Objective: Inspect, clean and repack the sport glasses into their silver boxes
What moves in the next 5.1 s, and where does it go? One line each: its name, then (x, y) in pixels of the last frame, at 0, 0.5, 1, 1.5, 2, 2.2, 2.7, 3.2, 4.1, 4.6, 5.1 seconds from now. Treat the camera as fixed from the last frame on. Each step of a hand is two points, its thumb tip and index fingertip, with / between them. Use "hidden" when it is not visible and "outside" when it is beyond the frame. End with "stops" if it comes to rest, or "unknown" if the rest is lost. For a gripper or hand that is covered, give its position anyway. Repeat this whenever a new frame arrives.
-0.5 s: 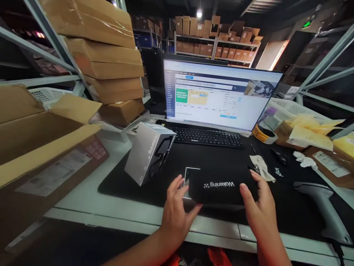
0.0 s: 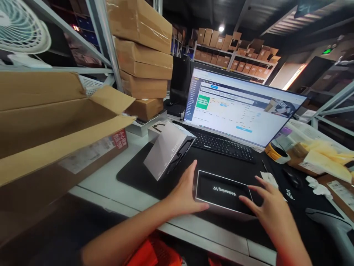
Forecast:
black Wakening glasses pouch: (224, 193) (226, 196) (223, 197) (212, 178) (203, 179) (193, 165) (194, 179) (192, 189) (195, 193) hidden hidden
silver inner box tray: (225, 198) (225, 202) (221, 198) (213, 182) (205, 187) (196, 176) (198, 183) (195, 190) (199, 195) hidden hidden
silver box sleeve with glasses print: (169, 151) (168, 150) (284, 149) (272, 201) (254, 197) (274, 197) (244, 204) (249, 213) (235, 209) (214, 190) (231, 189)
black computer mouse: (292, 180) (292, 180) (292, 180) (292, 180) (292, 180) (292, 180) (292, 180) (292, 180) (292, 180) (292, 180) (290, 170)
left hand: (205, 209)/(196, 163) (205, 220)/(200, 176) (202, 219)/(197, 176) (193, 192)/(183, 158) (185, 191)/(177, 157) (180, 176)/(176, 162) (180, 193)/(171, 157) (174, 202)/(172, 164) (187, 231)/(193, 169) (201, 198)/(195, 164) (208, 175)/(212, 162)
right hand: (242, 192)/(248, 191) (174, 130)/(184, 124) (325, 156)/(315, 131) (308, 210)/(300, 205) (289, 201)/(282, 201) (314, 207)/(299, 202) (279, 202)/(265, 207) (278, 209)/(272, 231) (258, 198)/(257, 223) (264, 180)/(259, 187) (286, 171)/(290, 166)

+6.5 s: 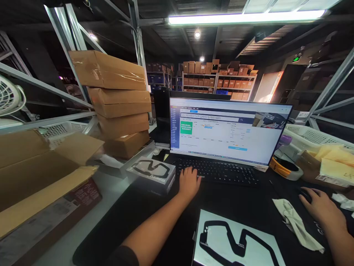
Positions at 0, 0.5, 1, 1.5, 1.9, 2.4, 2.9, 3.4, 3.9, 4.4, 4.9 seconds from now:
right hand: (298, 194)/(300, 190) (292, 172)/(294, 166) (208, 174)/(208, 167) (207, 175)/(207, 174) (208, 173)/(205, 171) (216, 170)/(220, 164) (211, 172)/(212, 166) (208, 174)/(207, 174) (210, 174)/(208, 170) (211, 173)/(209, 169) (207, 176)/(204, 172)

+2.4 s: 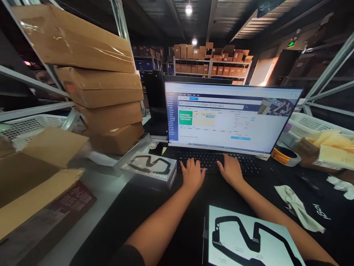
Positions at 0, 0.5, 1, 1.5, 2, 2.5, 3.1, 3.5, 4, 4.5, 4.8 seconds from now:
left hand: (203, 168)/(199, 162) (202, 166)/(195, 159) (200, 166)/(197, 162) (201, 167)/(198, 162) (196, 166)/(198, 162) (199, 167)/(199, 163) (198, 167)/(199, 163) (198, 167)/(198, 161) (198, 167)/(199, 163) (197, 166)/(198, 161) (186, 166)/(193, 159)
right hand: (218, 161)/(222, 155) (214, 164)/(214, 157) (210, 166)/(209, 165) (212, 166)/(210, 161) (213, 165)/(211, 160) (210, 168)/(206, 164) (207, 165)/(204, 157) (207, 164)/(205, 163) (210, 166)/(208, 158) (217, 163)/(216, 164) (220, 166)/(213, 166)

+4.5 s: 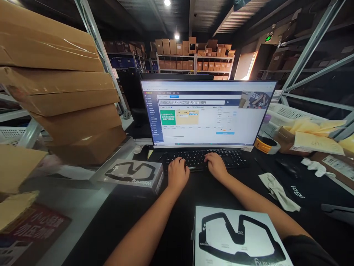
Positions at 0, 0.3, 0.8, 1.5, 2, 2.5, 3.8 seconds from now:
silver box sleeve with glasses print: (239, 238) (239, 238) (239, 238) (239, 238) (239, 238) (239, 238) (255, 251)
left hand: (184, 167)/(186, 161) (173, 168)/(180, 159) (177, 167)/(184, 166) (181, 167)/(185, 161) (183, 166)/(186, 162) (184, 165)/(187, 164) outside/(215, 205)
right hand: (204, 160)/(204, 162) (207, 163)/(201, 164) (201, 166)/(196, 162) (196, 164)/(193, 155) (194, 163)/(190, 156) (199, 163)/(197, 154) (281, 167)/(277, 161)

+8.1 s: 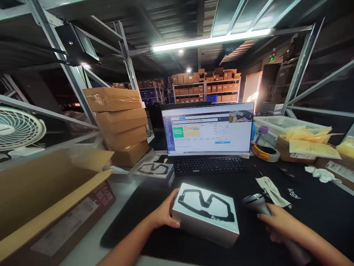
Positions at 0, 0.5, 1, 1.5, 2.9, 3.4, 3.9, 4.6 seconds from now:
silver box sleeve with glasses print: (206, 214) (196, 209) (201, 209) (201, 211) (187, 205) (183, 203) (184, 205) (186, 204)
grey handheld barcode scanner: (268, 216) (268, 218) (268, 218) (268, 218) hidden hidden hidden (285, 256)
left hand: (178, 229)/(185, 188) (175, 220)/(181, 187) (173, 227)/(183, 187) (175, 226)/(184, 188) (160, 193)/(167, 195) (158, 190)/(164, 193) (159, 190)/(163, 196) (167, 199)/(169, 199)
right hand: (255, 215)/(260, 218) (282, 174)/(283, 166) (281, 172)/(278, 167) (281, 173)/(280, 167) unknown

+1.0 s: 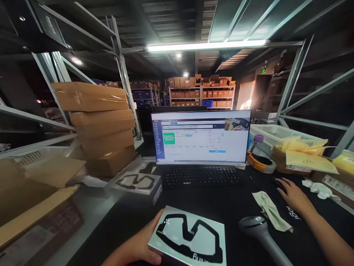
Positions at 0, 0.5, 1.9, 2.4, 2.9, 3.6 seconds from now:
silver box sleeve with glasses print: (189, 238) (189, 241) (173, 230) (169, 226) (170, 229) (173, 228)
grey handheld barcode scanner: (264, 236) (264, 236) hidden hidden hidden outside
left hand: outside/(170, 207) outside/(171, 207) (140, 215)/(149, 216) (138, 211)/(146, 214) (139, 211)/(145, 219) (148, 224)/(151, 222)

